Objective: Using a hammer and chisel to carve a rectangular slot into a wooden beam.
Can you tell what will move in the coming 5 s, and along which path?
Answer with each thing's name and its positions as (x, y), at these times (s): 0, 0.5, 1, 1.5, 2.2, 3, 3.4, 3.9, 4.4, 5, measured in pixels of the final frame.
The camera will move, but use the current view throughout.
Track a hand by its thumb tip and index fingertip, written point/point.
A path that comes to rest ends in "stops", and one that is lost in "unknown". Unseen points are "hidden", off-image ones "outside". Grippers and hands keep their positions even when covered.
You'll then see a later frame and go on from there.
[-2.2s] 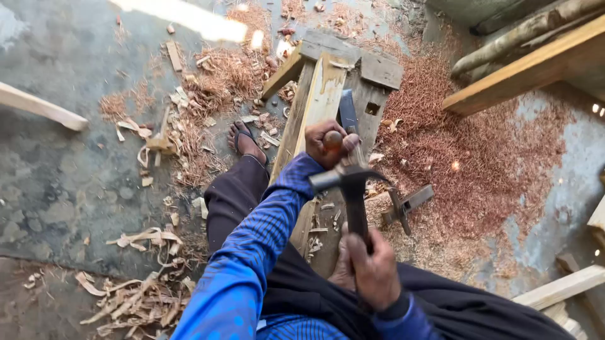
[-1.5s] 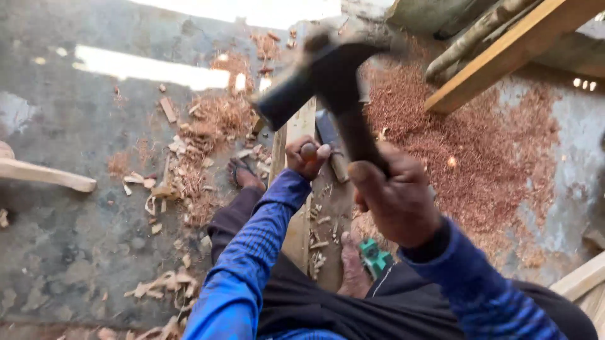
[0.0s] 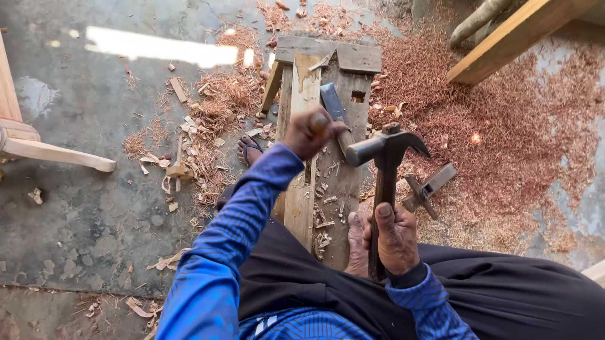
claw hammer with dark wooden handle: (386, 189) (357, 167) (383, 195) (385, 158) (340, 144) (420, 142) (361, 204) (381, 236) (400, 198) (351, 182)
narrow chisel with orange handle: (316, 127) (319, 150) (326, 193) (301, 107) (317, 138) (317, 147) (314, 179) (312, 231) (332, 160) (314, 160)
left hand: (342, 128)/(328, 130) (346, 144)/(341, 134) (353, 195)/(334, 192) (327, 98)/(317, 103) (330, 125)/(323, 138) (340, 135)/(328, 141) (338, 172)/(319, 173) (333, 255)/(317, 244) (357, 153)/(339, 158) (332, 149)/(327, 150)
right hand: (385, 209)/(372, 220) (354, 185)/(361, 196) (388, 208)/(375, 220) (389, 176)/(374, 188) (338, 147)/(349, 169) (410, 169)/(388, 172) (363, 216)/(353, 235) (387, 242)/(365, 255) (409, 215)/(383, 223) (351, 188)/(355, 213)

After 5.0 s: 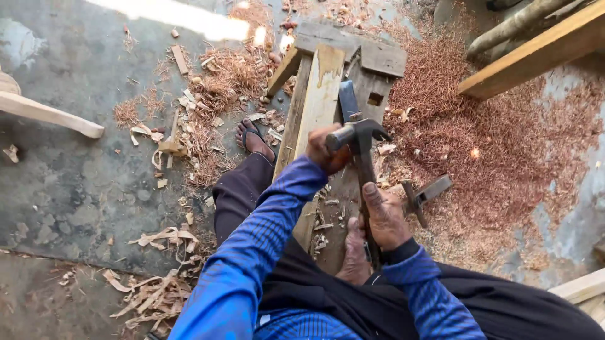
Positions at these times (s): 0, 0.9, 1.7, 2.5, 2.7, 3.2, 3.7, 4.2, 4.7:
claw hammer with dark wooden handle: (367, 179) (585, 225) outside outside (596, 136) (537, 120) (529, 122) (525, 129) (499, 168)
narrow chisel with orange handle: (331, 151) (329, 89) (343, 92) (342, 120) (355, 126) (323, 97) (330, 117) (279, 171) (303, 200)
left hand: (352, 142)/(346, 142) (352, 86)/(335, 79) (368, 86)/(354, 95) (361, 120)/(347, 122) (374, 134)/(362, 132) (344, 92)/(334, 97) (351, 112)/(339, 118) (307, 187)/(327, 157) (342, 213)/(327, 205)
right hand: (367, 186)/(365, 210) outside/(595, 200) (565, 150)/(573, 159) (554, 155)/(560, 160) (539, 148)/(544, 152) (489, 140)/(494, 142) (481, 140)/(486, 143) (478, 146)/(483, 151) (471, 155)/(476, 171)

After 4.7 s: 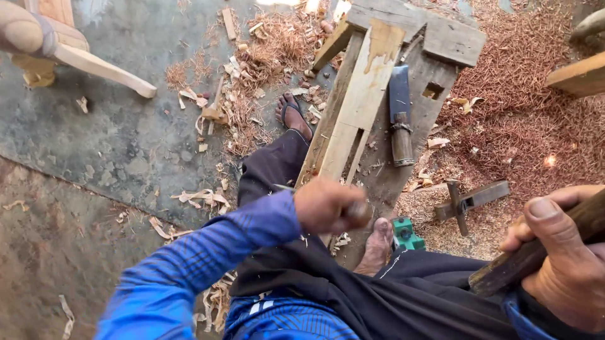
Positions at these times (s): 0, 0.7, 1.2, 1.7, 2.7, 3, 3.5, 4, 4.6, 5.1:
claw hammer with dark wooden handle: (577, 227) (459, 112) (506, 53) (438, 83) (485, 129) (481, 140) (489, 76) (423, 115) (464, 111) (454, 111)
narrow chisel with orange handle: (326, 203) (366, 82) (374, 78) (367, 110) (373, 92) (370, 96) (373, 95) (383, 95) (373, 102) (380, 94)
left hand: (365, 225)/(351, 213) (393, 76)/(385, 80) (401, 74)/(391, 72) (387, 110)/(379, 105) (395, 91)/(388, 84) (391, 95)/(385, 91) (398, 92)/(391, 84) (402, 94)/(390, 89) (391, 102)/(385, 95) (399, 96)/(389, 84)
right hand: (540, 201)/(543, 220) (421, 145)/(436, 132) (467, 65)/(490, 49) (422, 100)/(436, 89) (489, 74)/(484, 89) (442, 108)/(443, 95) (455, 84)/(464, 84) (423, 136)/(428, 117) (432, 117)/(444, 103) (421, 131)/(425, 122)

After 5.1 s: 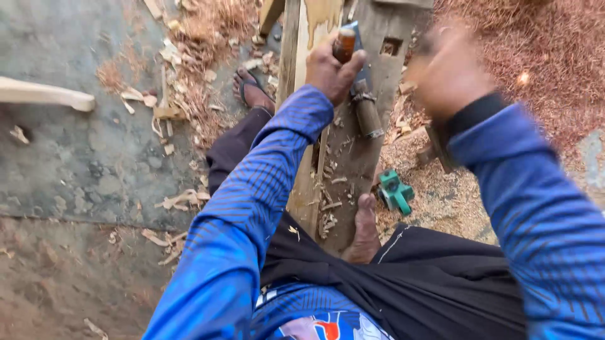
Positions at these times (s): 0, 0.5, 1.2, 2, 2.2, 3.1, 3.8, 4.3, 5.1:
claw hammer with dark wooden handle: (430, 66) (486, 82) (389, 64) (444, 57) (383, 91) (481, 170) (502, 190) (477, 207) (544, 53)
narrow chisel with orange handle: (341, 55) (334, 73) (328, 76) (331, 79) (328, 95) (275, 152) (261, 206) (346, 69) (328, 32)
left hand: (364, 53)/(349, 38) (351, 66)/(341, 54) (346, 70)/(335, 60) (349, 71)/(337, 65) (347, 83)/(336, 77) (328, 160)/(319, 135) (293, 212)/(288, 201) (400, 63)/(379, 63) (358, 17)/(351, 18)
right hand: (396, 97)/(399, 83) (459, 25)/(463, 35) (404, 93)/(406, 79) (433, 61)/(440, 67) (398, 106)/(403, 92) (432, 204)/(451, 193) (443, 228)/(466, 218) (452, 228)/(448, 209) outside/(547, 3)

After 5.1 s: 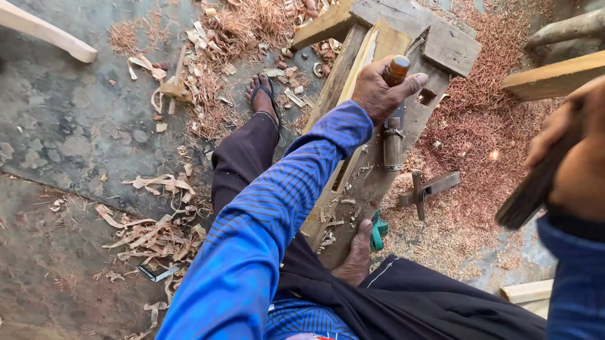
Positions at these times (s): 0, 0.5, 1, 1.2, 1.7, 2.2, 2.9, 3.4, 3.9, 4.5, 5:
claw hammer with dark wooden handle: (558, 156) (547, 118) (498, 131) (460, 78) (519, 130) (554, 168) (461, 123) (410, 133) (467, 107) (399, 144) (395, 147)
narrow chisel with orange handle: (390, 80) (386, 83) (384, 85) (380, 94) (377, 103) (383, 112) (382, 120) (369, 119) (373, 121) (368, 130) (361, 124)
left hand: (424, 79)/(412, 77) (416, 83)/(405, 78) (408, 89)/(398, 85) (407, 95)/(397, 94) (401, 105)/(390, 102) (409, 109)/(398, 103) (404, 123)/(395, 113) (389, 126)/(388, 117) (390, 133)/(381, 125) (388, 131)/(378, 123) (378, 136)/(375, 124)
right hand: (596, 105)/(563, 124) (463, 79)/(484, 86) (459, 98)/(462, 93) (463, 105)/(447, 83) (525, 62)/(517, 83) (581, 82)/(564, 129) (455, 127)/(449, 129) (407, 147)/(422, 144) (448, 122)/(468, 110) (402, 167)/(410, 156) (392, 172)/(390, 165)

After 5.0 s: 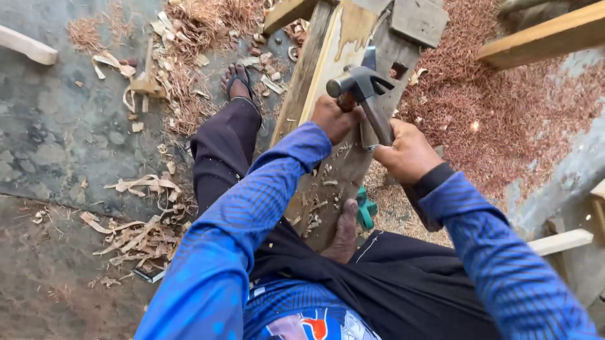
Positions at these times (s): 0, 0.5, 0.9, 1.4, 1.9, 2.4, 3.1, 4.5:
claw hammer with dark wooden handle: (380, 125) (412, 204) (413, 206) (501, 158) (481, 101) (393, 118) (389, 121) (476, 121)
narrow chisel with orange handle: (345, 104) (369, 82) (352, 86) (364, 104) (354, 83) (351, 92) (353, 93) (365, 98)
left hand: (362, 115)/(360, 103) (409, 86)/(382, 92) (381, 91)/(365, 94) (389, 107)/(371, 105) (374, 88)/(365, 82) (367, 97)/(360, 87) (372, 99)/(357, 86) (392, 103)/(375, 104)
right hand: (379, 151)/(376, 143) (387, 217)/(395, 215) (385, 219)/(396, 216) (457, 168)/(471, 168) (469, 83)/(467, 89) (408, 121)/(412, 123) (391, 139)/(399, 129) (437, 145)/(453, 142)

